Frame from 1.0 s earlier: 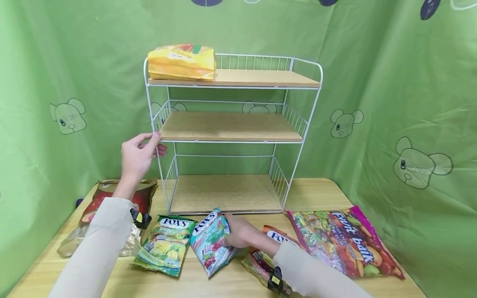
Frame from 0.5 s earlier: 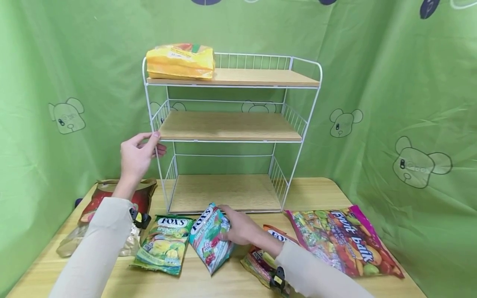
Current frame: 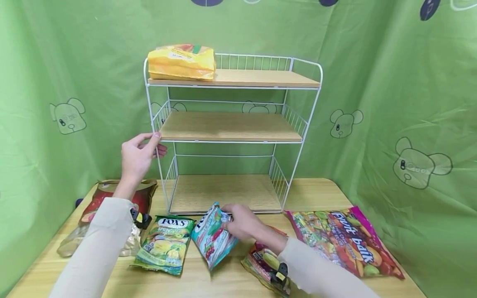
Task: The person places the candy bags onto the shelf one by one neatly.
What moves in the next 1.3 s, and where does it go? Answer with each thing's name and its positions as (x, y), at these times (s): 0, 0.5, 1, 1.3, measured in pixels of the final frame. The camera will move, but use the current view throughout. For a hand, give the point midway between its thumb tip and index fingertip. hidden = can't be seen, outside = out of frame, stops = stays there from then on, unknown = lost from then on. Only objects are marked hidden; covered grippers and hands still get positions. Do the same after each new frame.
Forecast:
teal Fox's candy bag: (214, 236) (215, 209) (224, 174) (228, 155)
right hand: (233, 215) (237, 190) (247, 154) (254, 137)

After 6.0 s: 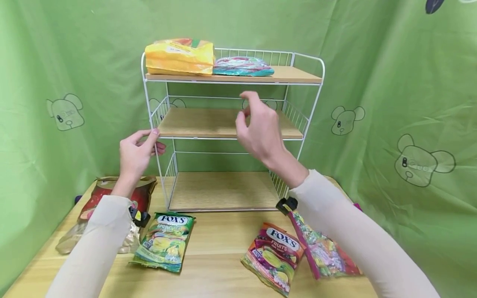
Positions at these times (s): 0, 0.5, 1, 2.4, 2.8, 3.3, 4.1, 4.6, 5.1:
red-orange Fox's Fruits candy bag: (273, 257) (273, 257) (273, 257) (267, 248) (262, 240) (262, 239) (260, 239) (258, 237) (257, 236)
right hand: (252, 105) (259, 156) (271, 186) (271, 227) (265, 221) (280, 216) (277, 222) stops

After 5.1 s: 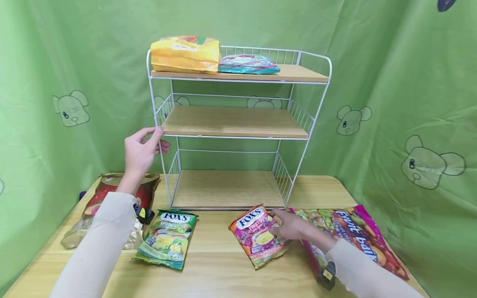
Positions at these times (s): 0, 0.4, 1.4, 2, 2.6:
red-orange Fox's Fruits candy bag: (260, 236) (259, 233) (263, 199) (264, 164) hidden
right hand: (281, 221) (280, 218) (284, 185) (288, 149) unknown

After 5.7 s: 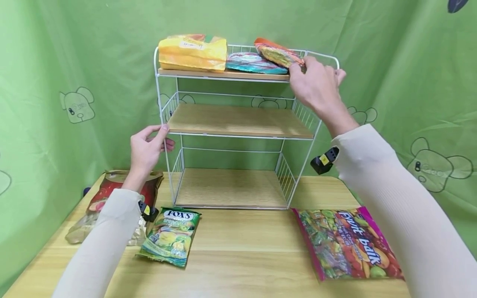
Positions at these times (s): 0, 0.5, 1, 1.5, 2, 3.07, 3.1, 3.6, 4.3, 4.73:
green Fox's candy bag: (171, 237) (171, 237) (171, 237) (171, 237) (171, 237) (170, 237) (170, 236) (187, 236) (233, 238) (250, 240)
right hand: (308, 65) (320, 60) (303, 111) (254, 188) (232, 222) (194, 247) (194, 247) (216, 245) (260, 244) (277, 235)

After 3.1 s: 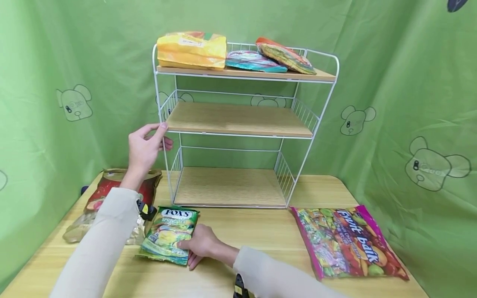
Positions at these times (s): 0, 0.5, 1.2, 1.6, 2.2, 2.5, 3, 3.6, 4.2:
green Fox's candy bag: (169, 236) (187, 235) (232, 237) (249, 239) (249, 239) (249, 237) (250, 238) (255, 228) (265, 195)
right hand: (193, 247) (215, 244) (260, 243) (276, 234) (271, 230) (271, 224) (272, 220) (276, 211) (290, 181)

